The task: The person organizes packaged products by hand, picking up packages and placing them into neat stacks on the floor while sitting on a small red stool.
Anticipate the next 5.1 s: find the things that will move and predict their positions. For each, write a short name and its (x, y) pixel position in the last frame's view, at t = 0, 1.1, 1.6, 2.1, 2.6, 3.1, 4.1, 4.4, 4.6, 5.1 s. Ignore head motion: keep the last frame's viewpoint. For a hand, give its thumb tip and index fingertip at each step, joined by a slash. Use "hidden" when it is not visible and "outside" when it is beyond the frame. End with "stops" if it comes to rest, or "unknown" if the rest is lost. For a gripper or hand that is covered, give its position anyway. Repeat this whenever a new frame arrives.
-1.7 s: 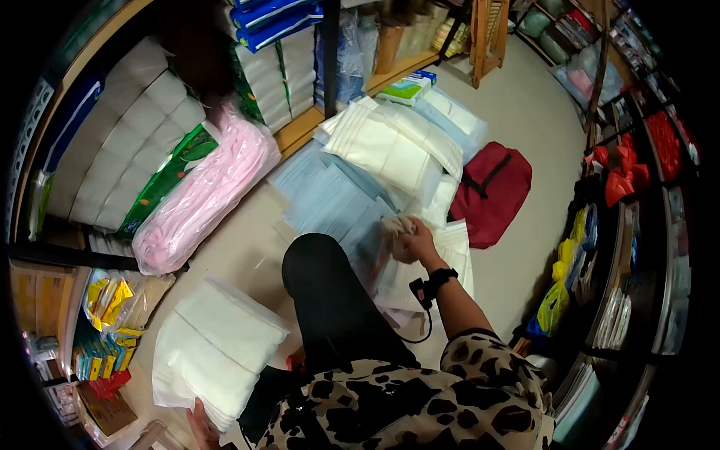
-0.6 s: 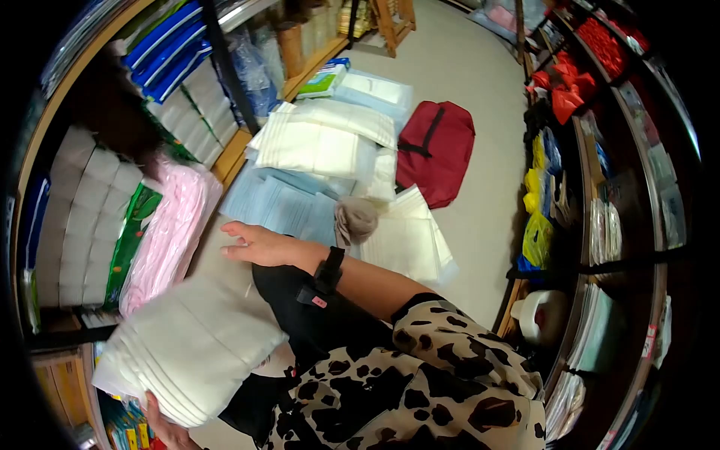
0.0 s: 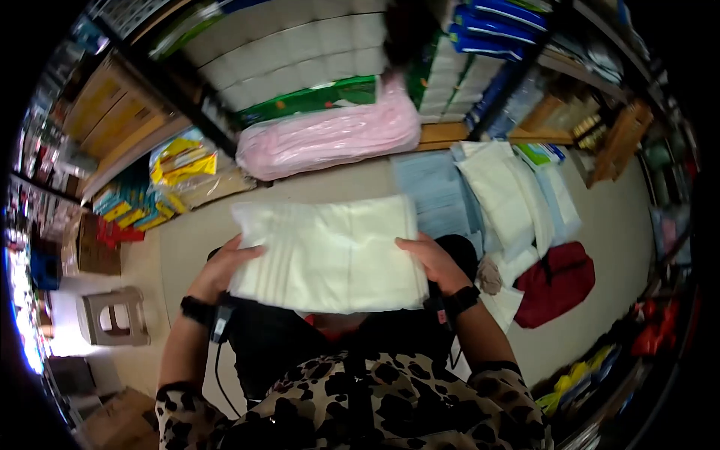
white towel pack in plastic bag: (328, 254) (335, 207) (336, 213) (332, 211) (332, 203) stops
white towel pack with pink mark: (501, 304) (501, 304) (501, 304) (501, 304) (501, 304) (501, 304) (486, 315) (488, 316) (519, 304) (439, 245)
left hand: (262, 249)/(263, 235) (290, 207)/(287, 205) (291, 213)/(288, 210) (295, 223)/(296, 211) (314, 212)/(312, 205) (369, 229)/(370, 223) (400, 235)/(398, 230) (384, 237)/(384, 229) (398, 241)/(398, 230) (483, 333)/(477, 248)
right hand: (398, 240)/(389, 231) (369, 191)/(376, 190) (372, 194)/(380, 191) (370, 198)/(372, 187) (452, 173)/(451, 172) (484, 279)/(502, 279) (459, 300)/(479, 299) (498, 317)/(506, 312) (540, 304)/(549, 297) (485, 300)/(504, 272)

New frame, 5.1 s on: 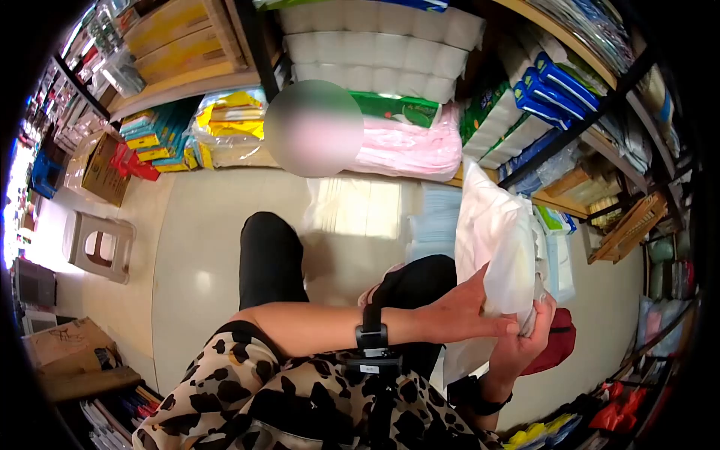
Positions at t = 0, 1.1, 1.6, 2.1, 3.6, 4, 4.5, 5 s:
white towel pack with pink mark: (495, 253) (423, 277) (430, 260) (437, 296) (435, 343) (561, 387) (449, 334) (448, 335)
beige wiping cloth: hidden (469, 267) (480, 256) (485, 288) (467, 409) outside (456, 388) (453, 330)
left hand: (514, 332)/(512, 268) (389, 281)/(395, 272) (405, 271)/(410, 270) (410, 314)/(415, 302) (384, 325)/(385, 306) (465, 370)/(475, 327) (390, 322)/(435, 328) (398, 326)/(402, 326)
right hand: (512, 311)/(531, 291) (457, 284)/(461, 258) (467, 286)/(467, 256) (472, 319)/(471, 299) (475, 384)/(475, 373) (580, 434)/(605, 405) (411, 401)/(432, 365) (410, 356)/(414, 341)

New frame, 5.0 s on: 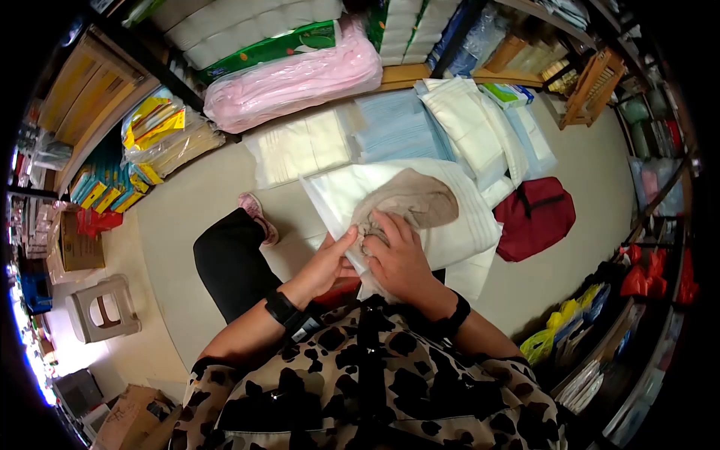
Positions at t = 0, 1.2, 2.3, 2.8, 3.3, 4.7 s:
white towel pack with pink mark: (399, 214) (380, 228) (385, 222) (376, 217) (336, 200) (300, 139)
beige wiping cloth: (405, 208) (451, 189) hidden hidden hidden hidden
left hand: (350, 227)/(361, 229) (333, 242)/(336, 227) (328, 231)/(331, 224) (321, 255)/(320, 229) (280, 239)/(282, 223) (264, 162)/(264, 160)
right hand: (376, 255)/(370, 236) (452, 208)/(458, 195) (479, 209)/(473, 215) (468, 208)/(461, 205) (419, 163)/(412, 157) (342, 125)/(342, 119)

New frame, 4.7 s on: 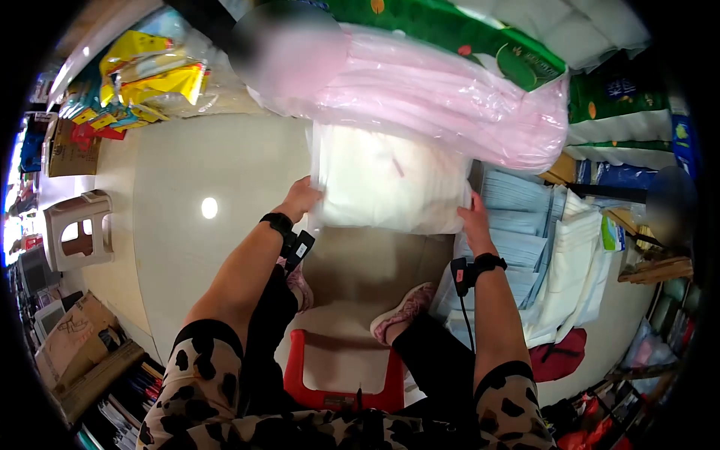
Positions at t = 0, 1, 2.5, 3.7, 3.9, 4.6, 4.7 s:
blue towel pack with round logo: (472, 323) (472, 323) (472, 323) (450, 358) (456, 364) (458, 345) (460, 342)
beige wiping cloth: hidden hidden (515, 378) (510, 353) (503, 351) (498, 339) (496, 338)
left hand: (323, 191)/(325, 183) (296, 188)/(290, 182) (433, 340)/(431, 329) (481, 355)/(505, 328) (485, 350)/(508, 332) (487, 339)/(490, 326) (484, 340)/(487, 326)
right hand: (460, 205)/(462, 190) (502, 239)/(501, 232) (515, 386)/(523, 376) (480, 362)/(489, 362) (482, 369)/(490, 369) (466, 367)/(485, 362) (465, 367)/(483, 364)

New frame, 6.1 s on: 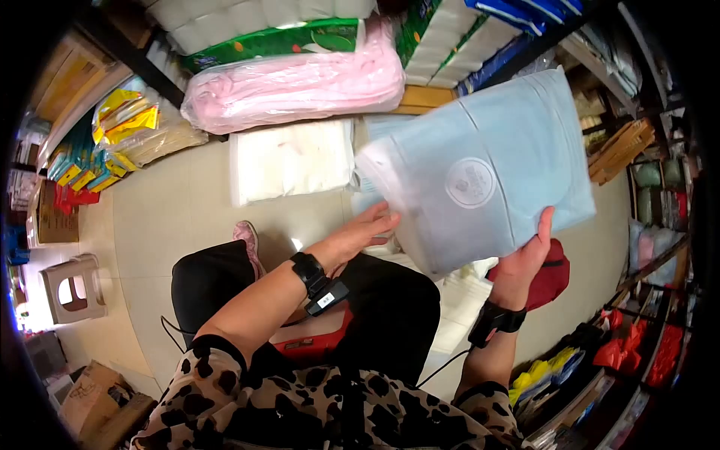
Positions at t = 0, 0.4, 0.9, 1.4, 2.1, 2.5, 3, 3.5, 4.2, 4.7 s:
blue towel pack with round logo: (478, 174) (401, 204) (330, 221) (296, 175) (294, 164) (296, 166) (295, 165) (294, 169) (292, 161) (254, 146)
left hand: (395, 213)/(395, 209) (315, 202)/(329, 190) (247, 214)/(264, 201) (241, 182)/(240, 180) (243, 170)/(240, 168) (244, 171)/(238, 171) (245, 176)/(240, 175) (245, 183)/(238, 179) (255, 166)/(256, 173) (232, 138)/(247, 126)
right hand: (551, 210)/(535, 188) (539, 213)/(505, 184) (458, 197)/(431, 200) (359, 168)/(358, 154) (349, 144)/(358, 141) (352, 104)/(355, 110) (339, 148)/(349, 148) (339, 152)/(350, 147) (378, 156)/(378, 158) (342, 163)/(337, 179)

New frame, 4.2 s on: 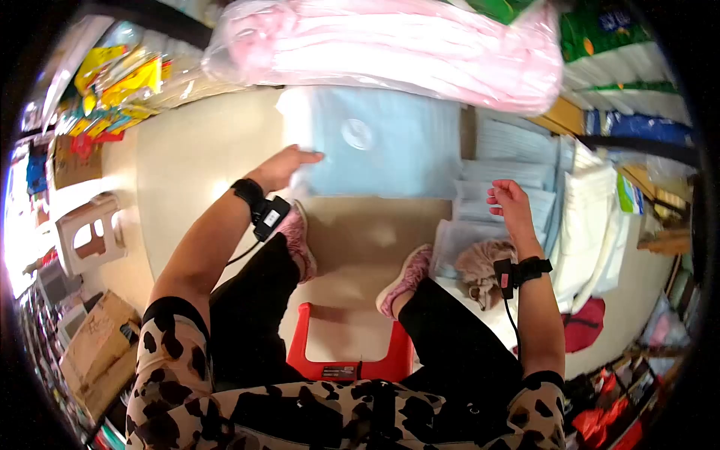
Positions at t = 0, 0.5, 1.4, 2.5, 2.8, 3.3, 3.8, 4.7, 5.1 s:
blue towel pack with round logo: (374, 143) (342, 158) (235, 186) (245, 173) stops
beige wiping cloth: (484, 270) (484, 270) (484, 270) (484, 270) (484, 270) (486, 272) (337, 194) (362, 252) (379, 264)
cream striped towel pack: hidden hidden hidden hidden (494, 338) (494, 338) (494, 338) (494, 338) (501, 324)
left hand: (322, 154)/(321, 156) (288, 189)/(324, 147) (187, 234)/(195, 222) (235, 216)/(235, 219) (342, 238)/(336, 239) (501, 344)/(514, 281) (328, 254)/(313, 196) (362, 276)/(369, 251) (391, 272)/(397, 244)
right hand: (497, 188)/(494, 186) (450, 185)/(433, 193) (239, 142)/(252, 126) (566, 267)/(563, 260) (518, 289)/(545, 275) (532, 326)/(540, 305) (522, 292)/(519, 281) (500, 316)/(510, 312) (495, 321)/(501, 311)

